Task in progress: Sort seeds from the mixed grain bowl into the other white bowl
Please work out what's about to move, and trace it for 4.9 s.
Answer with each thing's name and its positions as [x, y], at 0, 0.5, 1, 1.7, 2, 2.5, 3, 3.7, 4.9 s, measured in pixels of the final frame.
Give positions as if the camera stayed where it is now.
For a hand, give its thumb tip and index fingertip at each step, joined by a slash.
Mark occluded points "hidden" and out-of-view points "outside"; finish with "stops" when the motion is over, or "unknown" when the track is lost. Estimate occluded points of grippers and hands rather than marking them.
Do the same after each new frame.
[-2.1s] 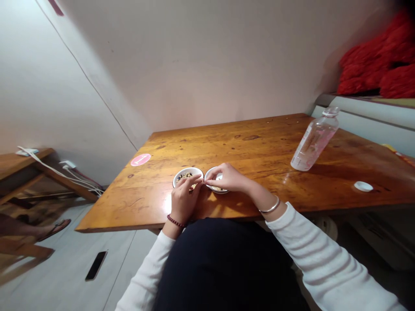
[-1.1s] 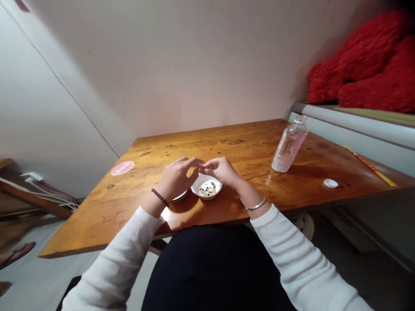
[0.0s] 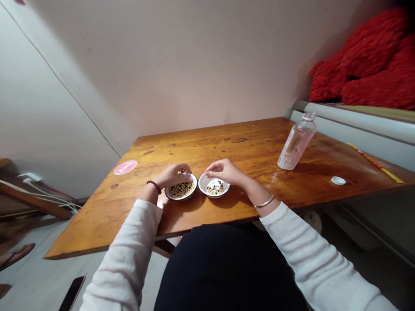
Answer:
left hand: [192, 178]/[190, 175] [193, 180]/[191, 178] [191, 170]/[187, 166] [191, 184]/[188, 183] [198, 174]/[196, 175] [204, 177]/[203, 175] [205, 178]/[203, 176] [205, 178]/[202, 176] [205, 174]/[202, 175]

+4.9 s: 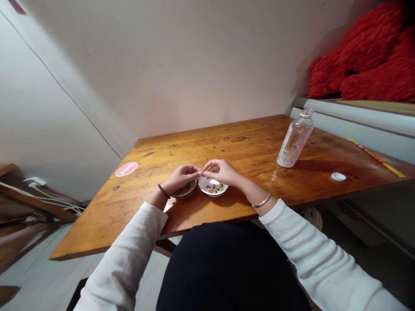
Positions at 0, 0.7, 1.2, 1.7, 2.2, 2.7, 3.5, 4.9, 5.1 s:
small seed: hidden hidden hidden hidden [190, 178] [202, 173] stops
left hand: [204, 174]/[202, 175] [203, 174]/[201, 175] [188, 182]/[186, 179] [186, 184]/[185, 182] [192, 178]/[189, 179] [200, 175]/[200, 174] stops

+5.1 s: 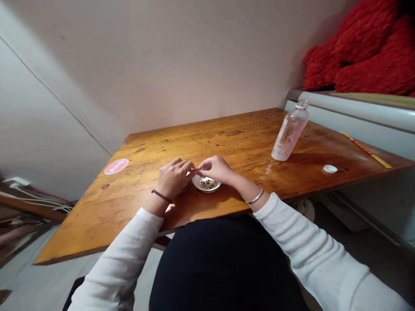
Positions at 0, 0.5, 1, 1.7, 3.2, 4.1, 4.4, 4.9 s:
left hand: [194, 170]/[192, 171] [189, 166]/[188, 167] [194, 167]/[196, 166] [195, 169]/[197, 166] [192, 161]/[195, 162] [185, 177]/[181, 177] [185, 180]/[183, 179] [184, 179]/[182, 180]

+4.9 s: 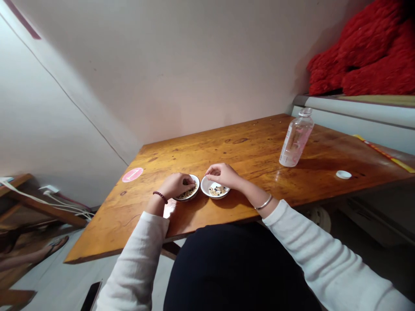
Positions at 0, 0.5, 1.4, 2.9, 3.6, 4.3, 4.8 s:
small seed: hidden [195, 177] [203, 177] [203, 178] [198, 172] [200, 175] [204, 178]
left hand: [194, 185]/[192, 186] [197, 177]/[196, 178] [203, 177]/[203, 176] [204, 179]/[203, 179] [199, 172]/[199, 176] [202, 177]/[200, 175] [203, 178]/[203, 178]

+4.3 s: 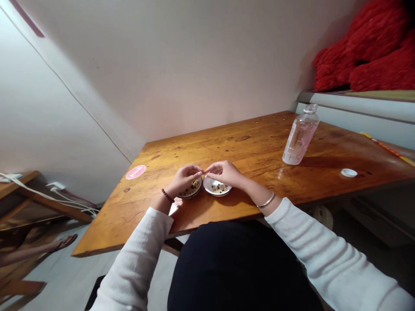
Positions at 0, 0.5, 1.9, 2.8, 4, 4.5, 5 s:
left hand: [204, 174]/[202, 173] [205, 176]/[205, 176] [207, 178]/[206, 178] [206, 174]/[205, 175] [194, 185]/[192, 181] [196, 179]/[192, 181] [196, 178]/[194, 179]

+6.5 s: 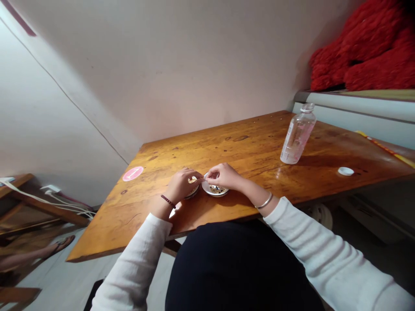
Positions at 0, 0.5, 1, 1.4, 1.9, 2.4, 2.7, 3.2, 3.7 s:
left hand: [203, 179]/[202, 179] [202, 178]/[202, 173] [190, 174]/[188, 176] [193, 176]/[190, 178] [194, 183]/[195, 183] [191, 187]/[195, 186] [195, 185]/[195, 185] [195, 185]/[194, 185] [197, 174]/[197, 175]

